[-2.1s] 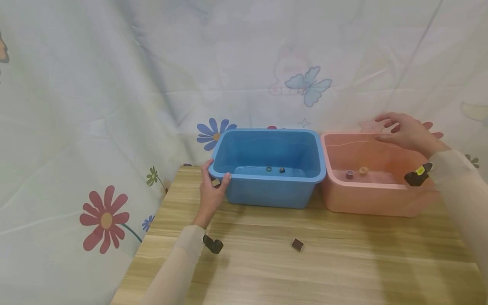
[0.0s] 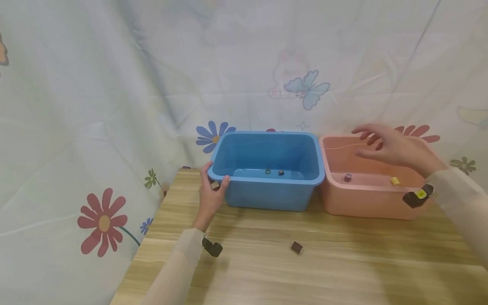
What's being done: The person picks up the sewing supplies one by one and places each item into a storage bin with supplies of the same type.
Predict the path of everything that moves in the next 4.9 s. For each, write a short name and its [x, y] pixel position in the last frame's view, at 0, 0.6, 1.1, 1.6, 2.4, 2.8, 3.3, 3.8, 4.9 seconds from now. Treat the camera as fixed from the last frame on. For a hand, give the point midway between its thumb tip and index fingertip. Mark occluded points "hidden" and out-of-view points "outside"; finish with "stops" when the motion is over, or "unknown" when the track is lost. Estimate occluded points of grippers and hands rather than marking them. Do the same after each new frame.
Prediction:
right hand: [346, 145] [337, 151] [321, 160] [316, 172] [303, 200] [296, 216] [291, 228] [290, 236] [289, 242]

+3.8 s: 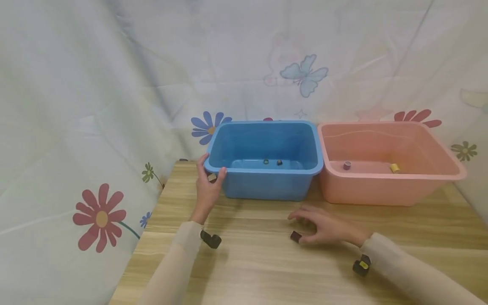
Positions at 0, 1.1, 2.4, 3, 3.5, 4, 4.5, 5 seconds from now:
dark maroon thread spool: [296, 237] [295, 235] [298, 224] [302, 216] [304, 210] [306, 204] [312, 188] [322, 167]
right hand: [288, 227] [288, 233] [290, 223] [295, 215] [295, 211] [299, 204] [305, 189] [314, 168]

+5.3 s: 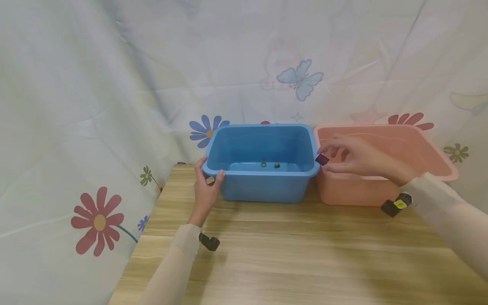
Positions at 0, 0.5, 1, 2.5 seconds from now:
dark maroon thread spool: [322, 160] [329, 147] [342, 136] [368, 130]
right hand: [316, 163] [322, 150] [333, 140] [358, 131]

